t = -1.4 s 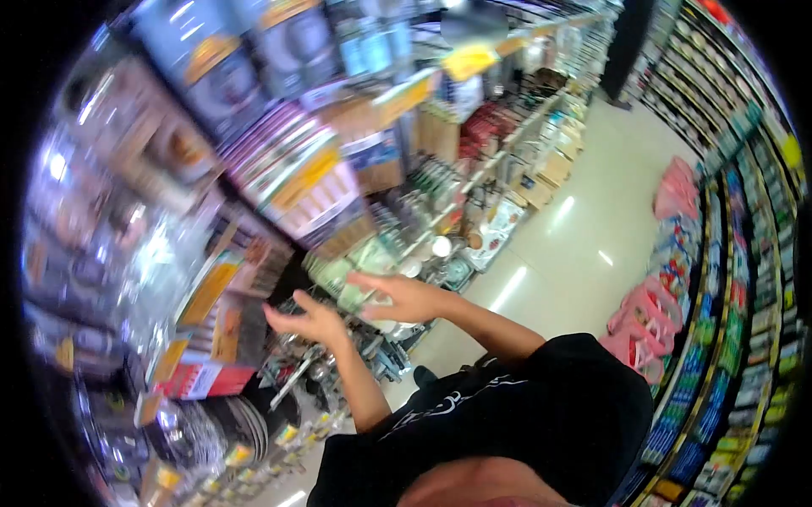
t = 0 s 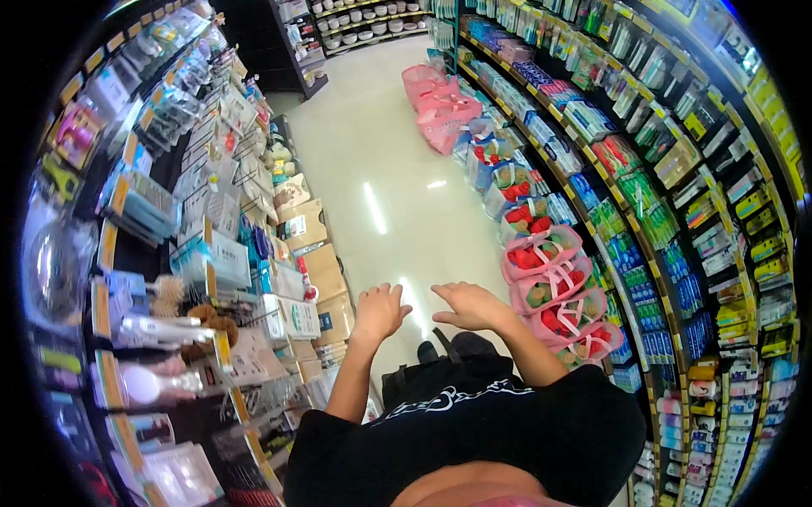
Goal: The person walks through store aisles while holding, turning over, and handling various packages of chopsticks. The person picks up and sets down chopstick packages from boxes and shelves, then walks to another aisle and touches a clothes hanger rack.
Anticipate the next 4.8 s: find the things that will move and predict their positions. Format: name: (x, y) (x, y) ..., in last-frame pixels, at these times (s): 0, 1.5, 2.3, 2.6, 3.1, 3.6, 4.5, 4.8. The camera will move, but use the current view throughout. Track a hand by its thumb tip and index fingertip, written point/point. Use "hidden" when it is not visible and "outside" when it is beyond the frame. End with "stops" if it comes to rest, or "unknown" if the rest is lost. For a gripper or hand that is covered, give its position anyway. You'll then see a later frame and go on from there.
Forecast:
left hand: (410, 309)/(398, 290) (373, 53)/(372, 51) (362, 23)/(360, 23) (352, 27)/(350, 30) (339, 9)/(338, 10) (330, 11)/(328, 14) outside outside/(279, 1)
right hand: (437, 320)/(437, 292) (368, 49)/(370, 52) (363, 20)/(362, 21) (351, 15)/(350, 18) (338, 5)/(340, 6) (340, 4)/(344, 5) outside outside

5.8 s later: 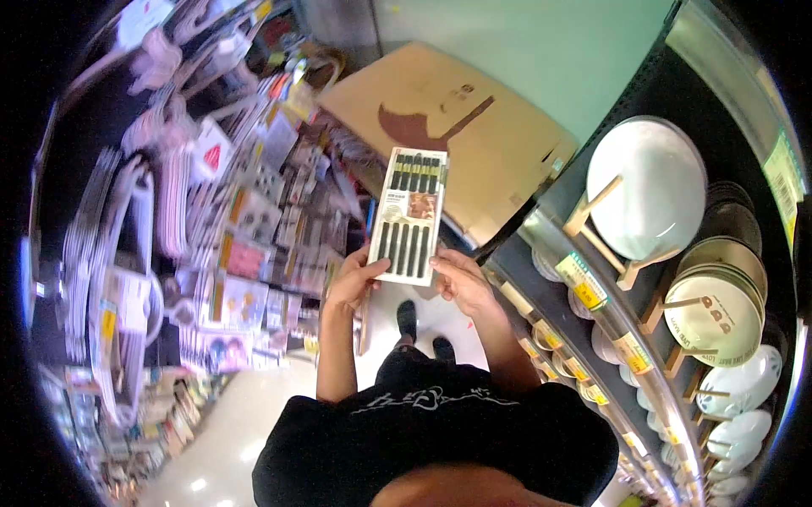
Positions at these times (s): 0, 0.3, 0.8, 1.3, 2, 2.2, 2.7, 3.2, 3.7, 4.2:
pack of black and gold chopsticks: (410, 214) (384, 297) (233, 448) outside outside outside (141, 494) (135, 495) (126, 492) (130, 498)
left hand: (389, 263)/(387, 249) (376, 363)/(368, 335) (275, 499)/(261, 485) outside outside outside (155, 505)/(153, 504) (147, 503)/(148, 504) (133, 496)/(135, 498) (134, 500)/(136, 500)
right hand: (434, 261)/(430, 261) (399, 356)/(391, 330) (280, 491)/(264, 469) outside outside outside/(170, 506) (148, 499)/(144, 494) (138, 496)/(137, 495) (126, 490)/(128, 490) (129, 495)/(130, 494)

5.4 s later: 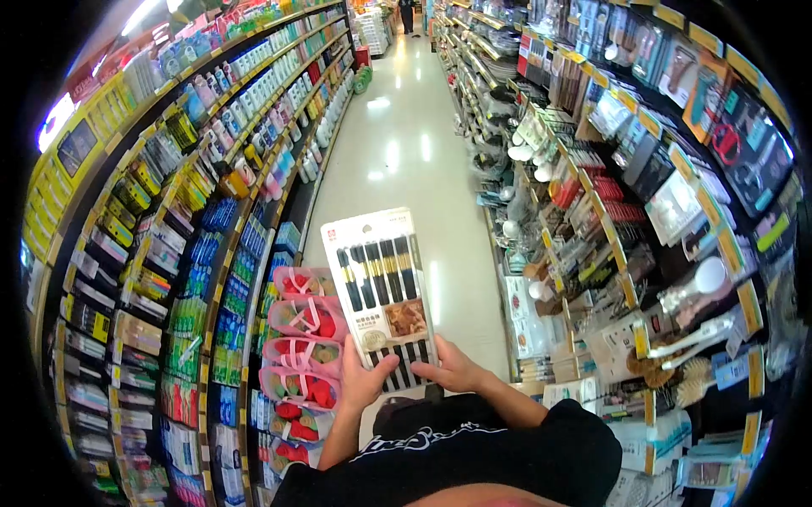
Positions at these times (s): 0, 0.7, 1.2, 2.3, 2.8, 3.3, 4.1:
pack of black and gold chopsticks: (383, 299) (395, 153) (425, 112) (511, 76) (531, 65) (534, 57) (539, 60)
left hand: (395, 355)/(372, 329) (394, 173)/(388, 165) (411, 128)/(408, 122) (496, 75)/(501, 76) (529, 46)/(537, 45) (533, 45)/(533, 33) (540, 48)/(536, 36)
right hand: (413, 366)/(410, 334) (403, 183)/(409, 180) (422, 114)/(425, 113) (505, 72)/(513, 75) (526, 66)/(535, 69) (527, 63)/(536, 69) (534, 63)/(542, 68)

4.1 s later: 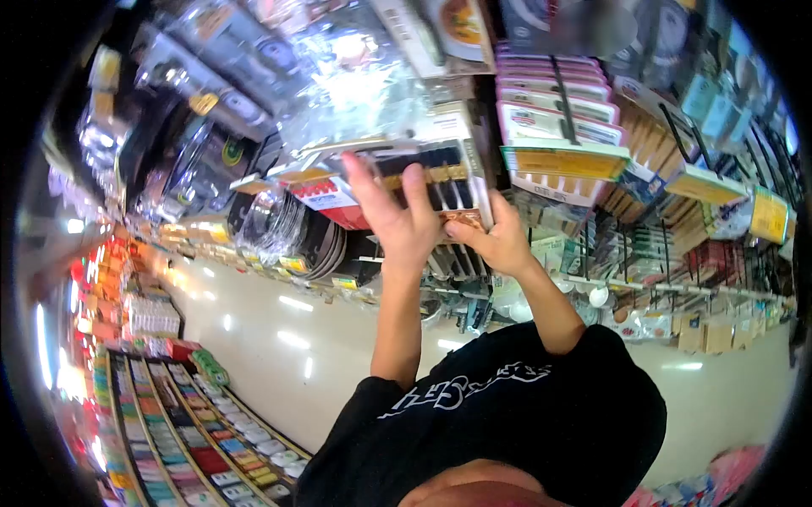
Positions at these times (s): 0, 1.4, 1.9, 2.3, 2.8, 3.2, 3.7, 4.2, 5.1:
left hand: (414, 171)/(345, 154) (401, 371)/(395, 352) (443, 440)/(430, 430) (518, 467)/(502, 453) outside/(504, 499) outside (615, 488)/(600, 476) (634, 455)/(615, 446) (654, 325)/(637, 300)
right hand: (453, 225)/(463, 205) (384, 379)/(390, 346) (422, 455)/(413, 432) (515, 491)/(506, 471) outside/(518, 506) outside (630, 486)/(628, 462) (683, 424)/(683, 393) (696, 303)/(705, 260)

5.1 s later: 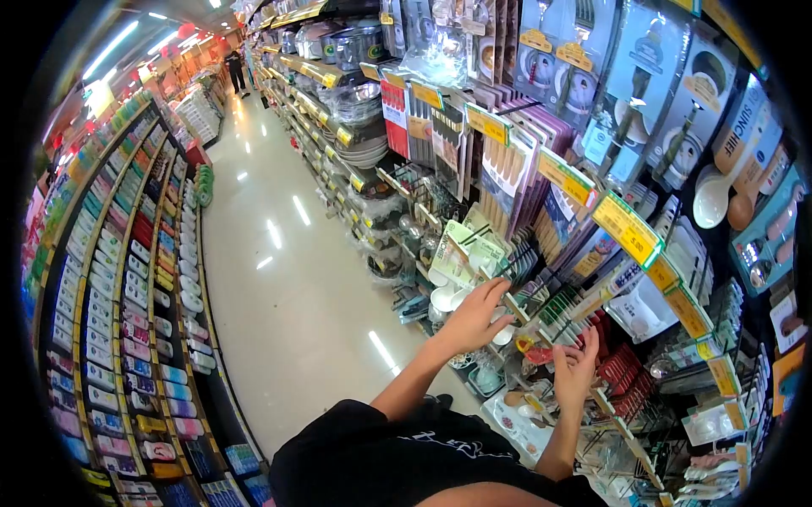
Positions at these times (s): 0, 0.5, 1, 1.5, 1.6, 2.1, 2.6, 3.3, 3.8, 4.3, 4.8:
pack of stainless steel chopsticks: (420, 127) (420, 127) (420, 127) (420, 127) (420, 127) (420, 127) (420, 127) (420, 127) (415, 121) (386, 152) (468, 437)
left hand: (510, 319)/(507, 282) (546, 309)/(544, 272) (597, 332)/(595, 298) (579, 322)/(578, 291) (566, 305)/(565, 275) (445, 210)/(440, 192) (428, 172)/(419, 155) (418, 143)/(415, 136) (393, 141)/(394, 138) (363, 179)/(371, 177) (419, 418)/(437, 414)
right hand: (560, 348)/(593, 328) (573, 336)/(607, 320) (594, 345)/(613, 322) (575, 342)/(592, 336) (550, 326)/(566, 316) (450, 228)/(470, 217) (439, 203)/(458, 195) (416, 170)/(448, 167) (411, 177)/(427, 176) (386, 217)/(394, 217) (405, 451)/(424, 450)

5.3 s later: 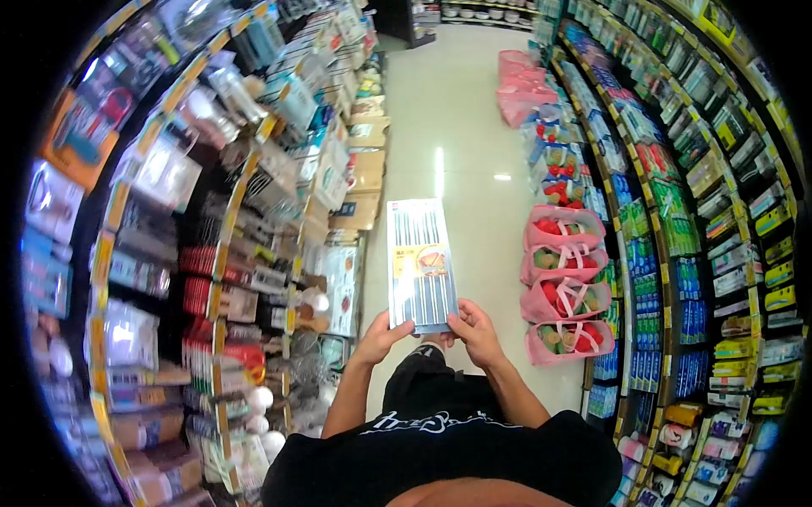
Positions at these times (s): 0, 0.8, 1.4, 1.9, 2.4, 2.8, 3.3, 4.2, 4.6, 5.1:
pack of stainless steel chopsticks: (420, 265) (480, 48) outside outside outside outside outside outside outside outside
left hand: (413, 328)/(419, 314) (473, 112)/(477, 108) (479, 26)/(482, 28) outside/(469, 1) outside outside outside outside outside outside
right hand: (451, 314)/(444, 303) (495, 99)/(492, 102) (490, 28)/(486, 31) (475, 0)/(475, 5) outside outside outside outside outside outside

